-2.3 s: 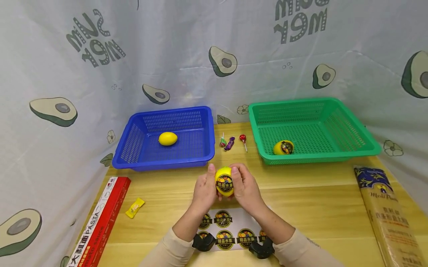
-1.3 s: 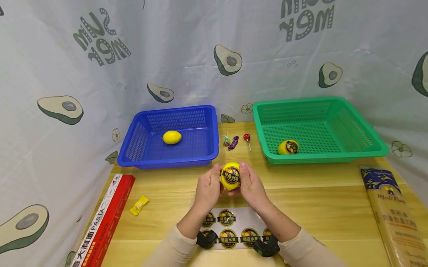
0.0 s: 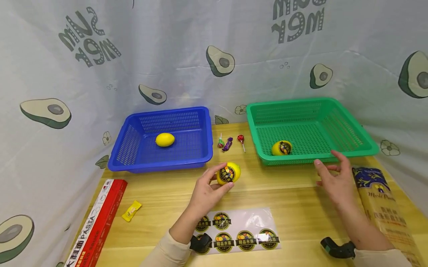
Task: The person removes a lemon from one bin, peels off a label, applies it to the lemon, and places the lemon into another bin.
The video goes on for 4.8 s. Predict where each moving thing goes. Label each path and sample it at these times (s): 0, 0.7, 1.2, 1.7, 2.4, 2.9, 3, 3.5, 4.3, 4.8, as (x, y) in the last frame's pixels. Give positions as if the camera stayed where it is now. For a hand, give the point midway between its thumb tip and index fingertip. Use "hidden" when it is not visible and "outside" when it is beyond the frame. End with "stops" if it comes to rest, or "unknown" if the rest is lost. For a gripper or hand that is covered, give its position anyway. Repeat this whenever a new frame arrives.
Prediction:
yellow lemon: (229, 174) (252, 146) (275, 131) (272, 133) (272, 138) stops
left hand: (239, 176) (262, 145) (288, 129) (285, 130) (259, 158) (210, 162) (196, 153) (174, 133) (179, 137) (177, 138)
right hand: (333, 157) (338, 153) (338, 153) (339, 154) (336, 155) (264, 167) (251, 168) (216, 146) (212, 144) (212, 144)

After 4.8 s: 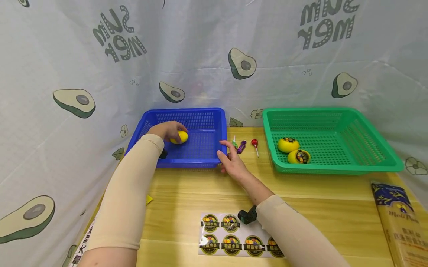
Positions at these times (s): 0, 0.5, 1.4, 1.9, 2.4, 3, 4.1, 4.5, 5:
yellow lemon: (179, 136) (182, 132) (188, 186) (228, 194) (246, 189) stops
round black and gold sticker: (230, 223) (230, 223) (230, 223) (230, 223) (230, 223) (230, 223) (230, 223) (230, 223) (244, 221)
white sticker sheet: (243, 235) (243, 235) (243, 235) (243, 235) (243, 235) (243, 235) (254, 231) stops
left hand: (191, 137) (195, 134) (202, 184) (243, 189) (261, 184) (260, 182) (241, 226) stops
right hand: (227, 147) (227, 147) (231, 145) (264, 178) (261, 231) (260, 231) (260, 223) (252, 220) (251, 222)

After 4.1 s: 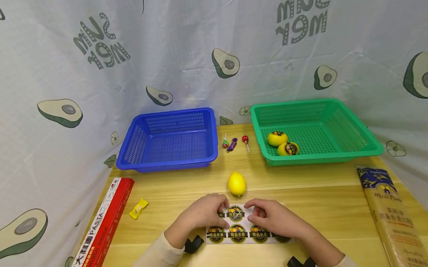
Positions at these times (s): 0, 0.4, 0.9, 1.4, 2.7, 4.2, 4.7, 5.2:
round black and gold sticker: (235, 214) (235, 214) (233, 212) (234, 215) (234, 208) (237, 175) stops
left hand: (236, 220) (237, 218) (237, 218) (236, 218) (242, 213) (239, 175) stops
right hand: (253, 216) (246, 214) (245, 216) (247, 212) (243, 207) (253, 175) (251, 177) (251, 179)

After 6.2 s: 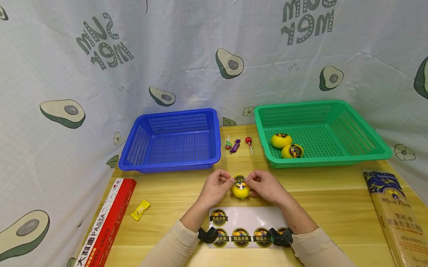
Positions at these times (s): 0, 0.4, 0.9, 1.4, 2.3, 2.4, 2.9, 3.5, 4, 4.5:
yellow lemon: (241, 188) (240, 178) (245, 177) (238, 180) (239, 187) (244, 188) (245, 176) stops
round black and gold sticker: (240, 182) (240, 177) (246, 179) (238, 184) (240, 189) (245, 190) (246, 176) (243, 178) stops
left hand: (241, 180) (243, 173) (248, 172) (251, 175) (242, 168) (248, 174) (253, 178) (253, 179) (252, 180) (247, 177)
right hand: (254, 182) (255, 172) (249, 171) (251, 173) (247, 175) (250, 174) (248, 174) (255, 170) (259, 169) (259, 169)

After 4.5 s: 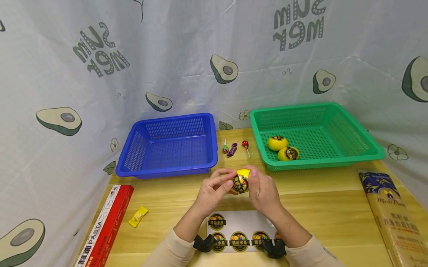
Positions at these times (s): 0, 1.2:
right hand: (255, 172) (331, 165)

